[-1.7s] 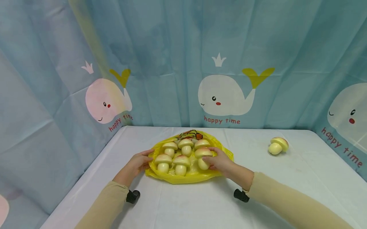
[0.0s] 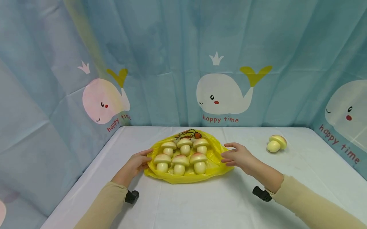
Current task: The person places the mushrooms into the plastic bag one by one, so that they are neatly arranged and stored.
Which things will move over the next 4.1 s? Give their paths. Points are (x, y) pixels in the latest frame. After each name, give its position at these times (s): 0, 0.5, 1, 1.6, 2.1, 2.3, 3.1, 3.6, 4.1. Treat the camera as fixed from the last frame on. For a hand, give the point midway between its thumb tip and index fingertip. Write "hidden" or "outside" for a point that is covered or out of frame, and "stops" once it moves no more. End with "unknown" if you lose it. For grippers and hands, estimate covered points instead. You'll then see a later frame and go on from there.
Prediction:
cream toy mushroom: (276, 143) (276, 143) (276, 143) (276, 143) (276, 143) (276, 143) (275, 143) (271, 145) (265, 146)
right hand: (220, 151) (238, 144) (248, 139) (267, 135) (276, 133) (278, 134) (277, 137) (273, 139) (266, 140)

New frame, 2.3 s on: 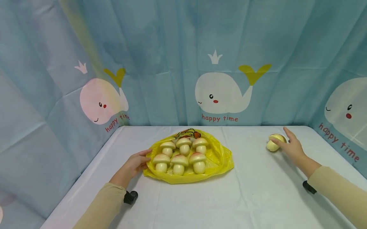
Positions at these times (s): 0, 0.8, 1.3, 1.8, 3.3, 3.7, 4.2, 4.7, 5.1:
cream toy mushroom: (276, 142) (274, 143) (271, 145) (265, 146) (248, 151) (239, 152) (226, 153) (216, 156) (215, 159)
right hand: (278, 132) (276, 136) (272, 138) (266, 139) (246, 144) (238, 146) (224, 146) (213, 151) (211, 155)

